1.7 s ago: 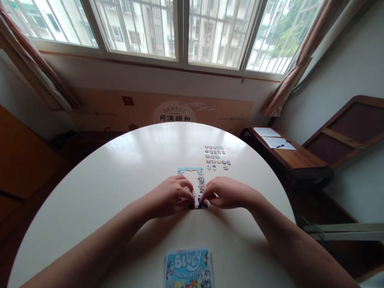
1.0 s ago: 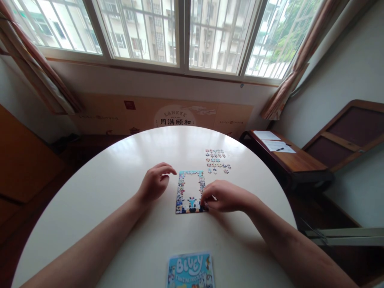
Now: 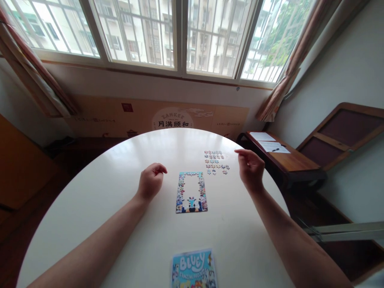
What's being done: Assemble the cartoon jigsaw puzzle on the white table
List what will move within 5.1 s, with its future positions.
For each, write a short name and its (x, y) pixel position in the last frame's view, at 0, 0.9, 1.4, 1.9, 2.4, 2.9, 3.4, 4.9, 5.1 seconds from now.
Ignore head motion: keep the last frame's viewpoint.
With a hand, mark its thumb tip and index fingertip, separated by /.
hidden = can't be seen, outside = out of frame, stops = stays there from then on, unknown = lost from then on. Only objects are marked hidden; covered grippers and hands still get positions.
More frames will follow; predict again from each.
dark blue and white jigsaw piece: (214, 172) (214, 172) (214, 171) (217, 179) (232, 184) (212, 184) (184, 206) hidden hidden
left hand: (159, 175)/(166, 174) (181, 183)/(181, 174) (181, 182)/(181, 173) (180, 179)/(181, 169) (178, 175)/(180, 170) (180, 181)/(184, 181) (184, 196)/(187, 190) (191, 199)/(192, 177) (191, 203)/(191, 177)
right hand: (240, 155)/(234, 153) (228, 161)/(223, 158) (213, 173)/(214, 172) (220, 179)/(217, 181) (237, 181)/(234, 180) (216, 183)/(212, 186) (191, 205)/(186, 207) (240, 153)/(235, 149) (248, 150)/(245, 145)

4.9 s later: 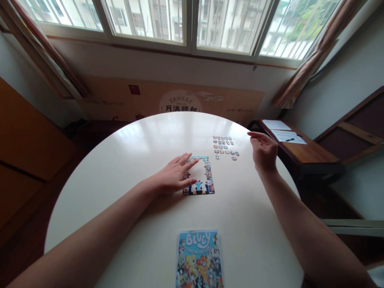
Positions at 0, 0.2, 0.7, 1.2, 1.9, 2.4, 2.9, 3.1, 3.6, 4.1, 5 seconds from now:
left hand: (197, 182)/(199, 161) (196, 186)/(197, 161) (196, 182)/(197, 160) (196, 184)/(197, 160) (195, 185)/(197, 161) (195, 185)/(197, 161) (194, 185)/(196, 161) (194, 185)/(196, 161) (195, 184)/(197, 162) (184, 156)/(186, 149) (176, 149)/(180, 150)
right hand: (253, 137)/(247, 134) (261, 136)/(258, 130) (228, 154)/(221, 150) (238, 149)/(232, 140) (248, 135)/(243, 130) (256, 101)/(252, 97) (236, 140)/(233, 138) (235, 136)/(233, 136) (234, 142)/(233, 141) (229, 137)/(224, 135) (231, 141)/(229, 142)

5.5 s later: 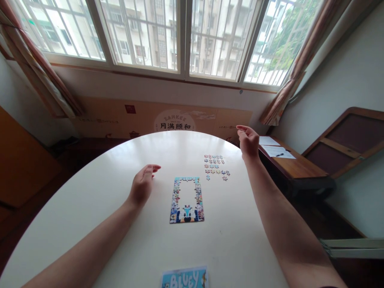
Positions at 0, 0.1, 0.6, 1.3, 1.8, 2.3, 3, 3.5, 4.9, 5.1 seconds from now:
dark blue patterned jigsaw piece: (223, 172) (223, 172) (223, 172) (223, 172) (223, 172) (223, 172) (223, 171) (224, 172) (185, 200) (183, 200)
left hand: (151, 166)/(159, 169) (151, 166)/(159, 169) (151, 166)/(159, 168) (152, 166)/(159, 169) (153, 166)/(161, 169) (154, 166)/(160, 170) (155, 167)/(161, 170) (155, 168)/(162, 170) (180, 201)/(180, 198) (182, 206)/(182, 201)
right hand: (239, 131)/(236, 127) (240, 130)/(238, 125) (235, 145)/(240, 142) (233, 153)/(237, 148) (233, 157)/(232, 153) (227, 166)/(222, 165) (225, 173)/(221, 174) (225, 173)/(223, 173) (187, 200)/(187, 196) (186, 199)/(187, 194)

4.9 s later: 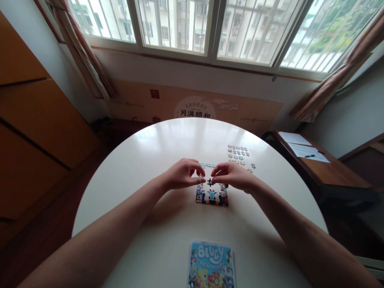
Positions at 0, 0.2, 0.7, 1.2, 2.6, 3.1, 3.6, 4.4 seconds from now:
dark blue patterned jigsaw piece: (211, 182) (209, 182) (209, 181) (208, 185) (205, 190) (205, 190) hidden hidden
left hand: (205, 181)/(205, 179) (207, 186)/(206, 183) (207, 184)/(207, 183) (203, 189)/(202, 189) (202, 190)/(207, 175) (203, 189)/(206, 175) (206, 185)/(207, 166) (206, 185)/(206, 165)
right hand: (211, 182)/(211, 179) (211, 181)/(212, 177) (211, 183)/(209, 178) (210, 187)/(208, 185) (210, 194)/(205, 190) (211, 194)/(203, 191) (215, 188)/(209, 183) (263, 154)/(257, 151)

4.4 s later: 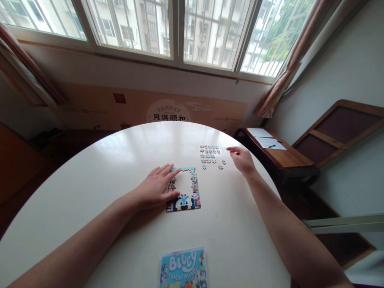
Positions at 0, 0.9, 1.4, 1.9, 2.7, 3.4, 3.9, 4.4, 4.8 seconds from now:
multicolored jigsaw piece: (202, 151) (202, 151) (202, 151) (202, 151) (202, 151) (202, 151) (203, 153) (194, 152) (188, 192)
left hand: (180, 193)/(180, 171) (181, 195)/(180, 171) (181, 191)/(180, 171) (181, 194)/(181, 171) (169, 171)/(172, 160) (164, 164)/(167, 157) (165, 164)/(168, 157) (170, 170)/(172, 160) (180, 190)/(185, 170)
right hand: (231, 152)/(226, 149) (238, 148)/(238, 137) (245, 141)/(240, 141) (243, 145)/(239, 143) (237, 149)/(249, 142) (204, 151)/(205, 152) (202, 155)/(206, 151) (194, 155)/(197, 154) (190, 194)/(188, 192)

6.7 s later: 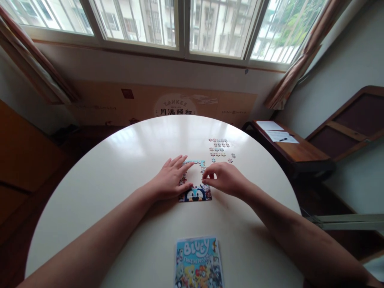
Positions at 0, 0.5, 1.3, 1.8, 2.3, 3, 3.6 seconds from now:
left hand: (192, 185)/(194, 164) (193, 185)/(194, 165) (191, 182)/(194, 165) (164, 152)/(174, 146) (153, 148)/(165, 145) (155, 144)/(168, 144) (157, 146)/(169, 147)
right hand: (204, 181)/(204, 182) (199, 185)/(199, 187) (199, 186)/(196, 187) (212, 159)/(206, 160) (215, 154)/(212, 153) (210, 153)/(211, 153) (209, 154)/(210, 153)

